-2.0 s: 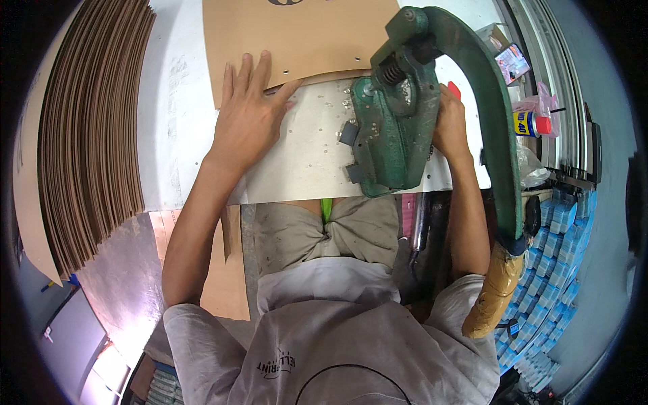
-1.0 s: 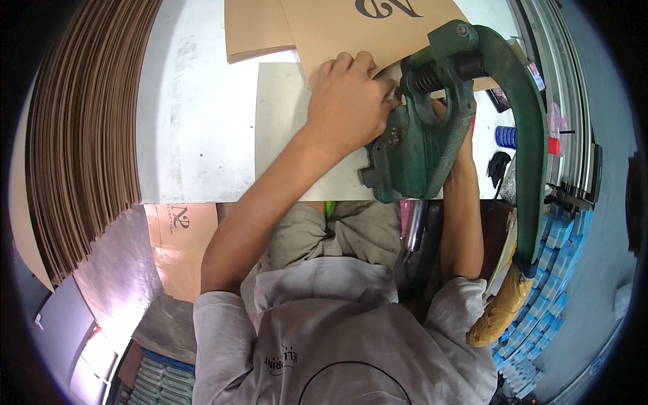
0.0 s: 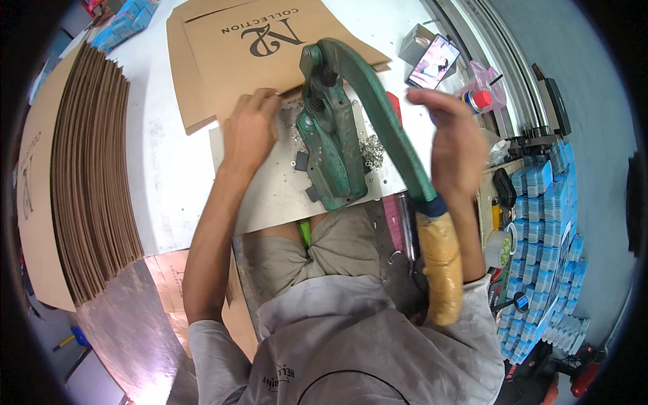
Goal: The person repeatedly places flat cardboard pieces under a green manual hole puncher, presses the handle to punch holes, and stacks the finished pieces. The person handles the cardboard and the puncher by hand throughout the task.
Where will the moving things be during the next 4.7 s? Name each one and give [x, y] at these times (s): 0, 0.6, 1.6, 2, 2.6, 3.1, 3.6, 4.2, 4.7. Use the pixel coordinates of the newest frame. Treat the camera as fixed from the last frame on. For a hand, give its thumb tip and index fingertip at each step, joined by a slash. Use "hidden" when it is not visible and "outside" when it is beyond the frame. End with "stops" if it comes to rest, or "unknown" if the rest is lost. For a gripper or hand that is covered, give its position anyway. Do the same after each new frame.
brown printed paper bag: [268, 53] hidden [35, 185] [35, 171] stops
brown printed paper bag: [188, 86] [188, 86] [188, 86] [188, 86] [188, 86] [248, 52] [249, 81] [246, 78] [240, 75]
right hand: [427, 126]/[413, 100] [364, 132]/[362, 130] [372, 131]/[367, 127] [347, 128]/[344, 121] [321, 129]/[316, 119] [334, 112]/[332, 104] [346, 114]/[343, 108] [424, 121]/[415, 92] [456, 189]/[432, 134]

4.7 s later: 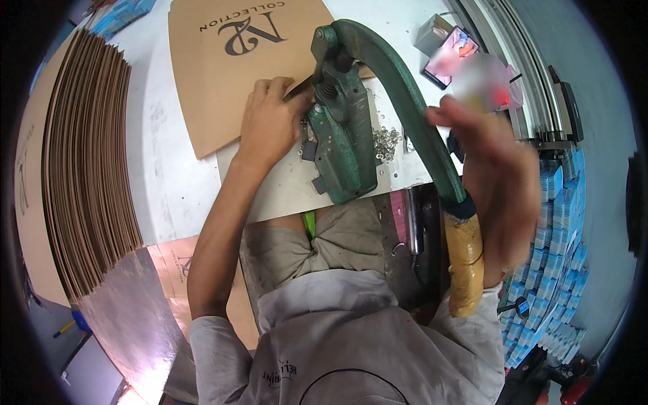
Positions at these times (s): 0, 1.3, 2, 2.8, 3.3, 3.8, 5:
brown printed paper bag: [248, 56] [296, 49] [299, 49] [243, 47] [241, 52] [238, 51] [245, 53]
green manual hole puncher with lever: [364, 111] [364, 111] [328, 111] [366, 107] stops
left hand: [301, 109]/[307, 95] [324, 117]/[320, 102] [312, 114]/[313, 100] [285, 94]/[282, 93] [265, 98]/[255, 91] [265, 93]/[256, 86] [262, 97]/[285, 78]
right hand: [483, 199]/[461, 135] [376, 92]/[367, 92] [420, 260]/[394, 147] [366, 105]/[369, 92] [350, 105]/[351, 92] [360, 101]/[362, 93] [338, 110]/[343, 94]

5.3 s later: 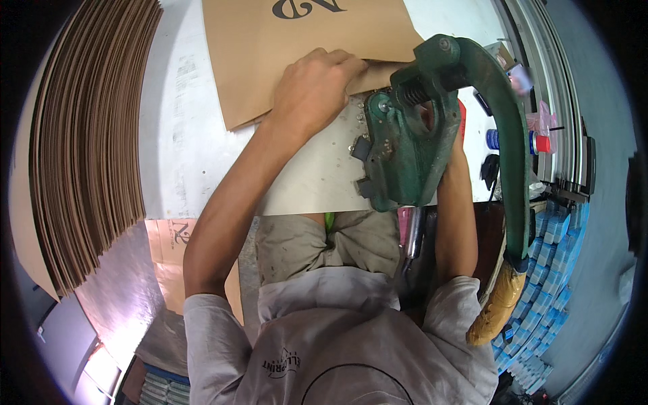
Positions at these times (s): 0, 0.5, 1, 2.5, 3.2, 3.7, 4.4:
brown printed paper bag: [309, 30] [317, 48] [318, 51] [356, 30] [366, 41] [357, 41] hidden
green manual hole puncher with lever: [437, 122] [437, 122] [433, 132] [435, 123] [435, 123] [432, 137] [438, 135]
left hand: [341, 85]/[358, 65] [382, 115]/[379, 99] [384, 111]/[378, 98] [354, 103]/[364, 88] [382, 113]/[379, 98] [379, 115]/[375, 95] [42, 100]/[52, 78]
right hand: [418, 104]/[420, 98] [420, 108]/[421, 104] [404, 252]/[415, 187] [416, 92]/[407, 89] [417, 110]/[414, 112] [400, 276]/[405, 198] [417, 90]/[419, 78]

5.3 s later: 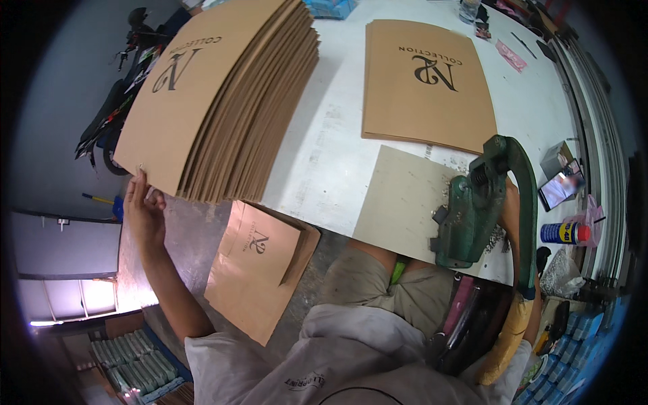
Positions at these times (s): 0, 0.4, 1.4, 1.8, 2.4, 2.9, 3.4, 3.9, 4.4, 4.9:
brown printed paper bag: [182, 91] [192, 68] stops
brown printed paper bag: [427, 86] [427, 86] [427, 86] [427, 86] [427, 86] [427, 86] [427, 94] [426, 118] [423, 128] [423, 122]
left hand: [136, 174]/[143, 173] [177, 226]/[178, 225] [329, 195]/[322, 192] [334, 193]/[328, 196] [332, 198]/[330, 200] [325, 179]/[323, 177] [441, 136]/[446, 123] [445, 165]/[457, 162] [457, 191]/[457, 178] [448, 177]/[457, 167]
right hand: [486, 194]/[485, 180] [479, 192]/[482, 176] [487, 196]/[485, 190] [501, 192]/[501, 187] [493, 196]/[493, 193] [467, 199]/[469, 190] [484, 198]/[486, 190] [494, 173]/[485, 172] [483, 194]/[478, 193] [468, 204]/[473, 194]

